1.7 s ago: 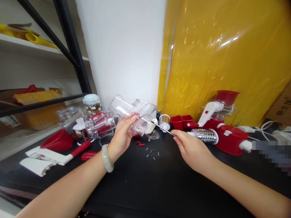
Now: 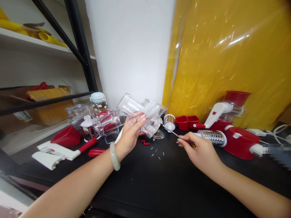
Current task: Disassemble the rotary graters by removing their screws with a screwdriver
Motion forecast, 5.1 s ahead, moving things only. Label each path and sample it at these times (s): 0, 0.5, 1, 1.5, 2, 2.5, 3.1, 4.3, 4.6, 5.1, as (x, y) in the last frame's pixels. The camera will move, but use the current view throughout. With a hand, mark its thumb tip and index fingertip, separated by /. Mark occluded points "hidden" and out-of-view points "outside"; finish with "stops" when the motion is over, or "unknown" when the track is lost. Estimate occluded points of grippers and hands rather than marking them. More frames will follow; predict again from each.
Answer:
clear plastic grater housing: (144, 115) (144, 115) (135, 106) (137, 108) (141, 112) (142, 111) (143, 112) (137, 109) stops
screwdriver with black and yellow handle: (181, 139) (182, 139) (171, 135) (173, 136) (185, 145) (187, 146) (190, 146) (189, 141) (187, 140) (190, 144)
left hand: (146, 119)/(141, 113) (146, 121)/(141, 113) (137, 109)/(132, 105) (139, 110)/(135, 108) (143, 114)/(140, 112) (143, 115)/(138, 110) (144, 116)/(139, 112) (139, 112)/(134, 110) (139, 113)/(133, 109) (141, 115)/(135, 110)
right hand: (180, 140)/(181, 144) (177, 139)/(179, 142) (169, 139)/(167, 136) (173, 136)/(169, 136) (185, 149)/(186, 151) (187, 151)/(190, 155) (189, 150)/(191, 152) (195, 150)/(193, 142) (193, 149)/(189, 142) (191, 151)/(198, 156)

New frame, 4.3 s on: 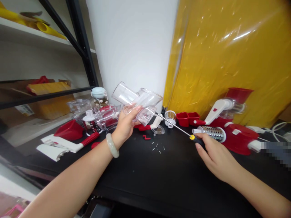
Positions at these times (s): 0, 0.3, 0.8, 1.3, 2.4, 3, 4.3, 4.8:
right hand: (195, 144)/(193, 137) (192, 144)/(189, 137) (190, 145)/(197, 150) (192, 144)/(195, 140) (191, 144)/(198, 145) (197, 139)/(197, 134) (192, 146)/(189, 141) (192, 144)/(193, 141)

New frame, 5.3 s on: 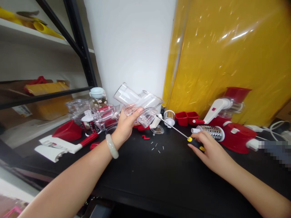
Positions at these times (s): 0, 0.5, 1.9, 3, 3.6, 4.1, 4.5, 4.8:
screwdriver with black and yellow handle: (187, 137) (189, 137) (185, 137) (186, 135) (189, 135) (191, 135) (192, 135) (194, 134)
right hand: (191, 144)/(190, 140) (194, 143)/(193, 136) (191, 147)/(186, 140) (193, 143)/(190, 137) (196, 141)/(191, 135) (198, 141)/(192, 134) (201, 140)/(194, 133) (201, 139)/(196, 133)

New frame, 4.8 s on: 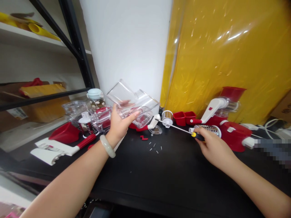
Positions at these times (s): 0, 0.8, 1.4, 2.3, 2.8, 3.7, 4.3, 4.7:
clear plastic grater housing: (141, 110) (151, 118) (146, 115) (139, 110) (137, 110) (135, 107) (132, 105) (132, 105)
screwdriver with black and yellow handle: (191, 133) (177, 124) (179, 116) (193, 124) (192, 128) (189, 129) (188, 130) (187, 130)
right hand: (198, 138)/(193, 133) (178, 136)/(175, 118) (176, 133)/(175, 117) (200, 131)/(191, 122) (202, 132)/(191, 125) (198, 134)/(188, 127) (195, 136)/(186, 129) (191, 136)/(184, 129)

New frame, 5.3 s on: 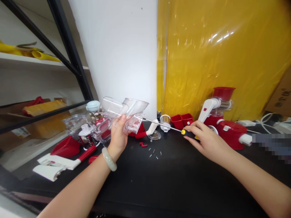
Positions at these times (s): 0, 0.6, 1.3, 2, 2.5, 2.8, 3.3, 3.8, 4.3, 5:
clear plastic grater housing: (126, 113) (125, 112) (128, 114) (130, 115) (130, 115) (132, 116) (135, 131) (138, 141) (140, 140) (142, 141)
screwdriver with black and yellow handle: (181, 131) (176, 132) (179, 134) (182, 135) (180, 135) (182, 135) (184, 145) (184, 147) (182, 150) (182, 150)
left hand: (124, 116)/(126, 117) (123, 114)/(123, 114) (129, 116)/(125, 114) (130, 118)/(131, 117) (130, 117)/(127, 115) (134, 119)/(128, 116) (142, 139)/(132, 127) (141, 150)/(132, 137) (137, 145)/(126, 131) (158, 162)/(157, 163)
right hand: (186, 136)/(183, 130) (186, 139)/(181, 134) (186, 139)/(183, 138) (186, 139)/(186, 135) (184, 140)/(184, 139) (186, 139)/(187, 139) (190, 147)/(190, 145) (190, 149)/(190, 146) (189, 153)/(187, 149) (186, 154)/(183, 147)

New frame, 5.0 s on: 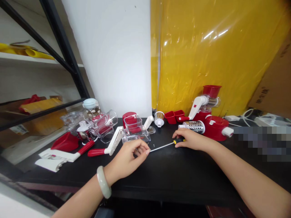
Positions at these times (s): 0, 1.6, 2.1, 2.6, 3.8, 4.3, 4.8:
clear plastic grater housing: (135, 131) (135, 131) (135, 131) (135, 131) (135, 135) (134, 123) (133, 109)
screwdriver with black and yellow handle: (172, 143) (171, 142) (171, 142) (171, 142) (171, 142) (173, 139) (176, 122)
right hand: (175, 146)/(174, 140) (175, 145)/(172, 138) (175, 146)/(172, 138) (174, 145)/(172, 138) (175, 143)/(172, 140) (177, 140)/(175, 139) (178, 127)/(176, 125)

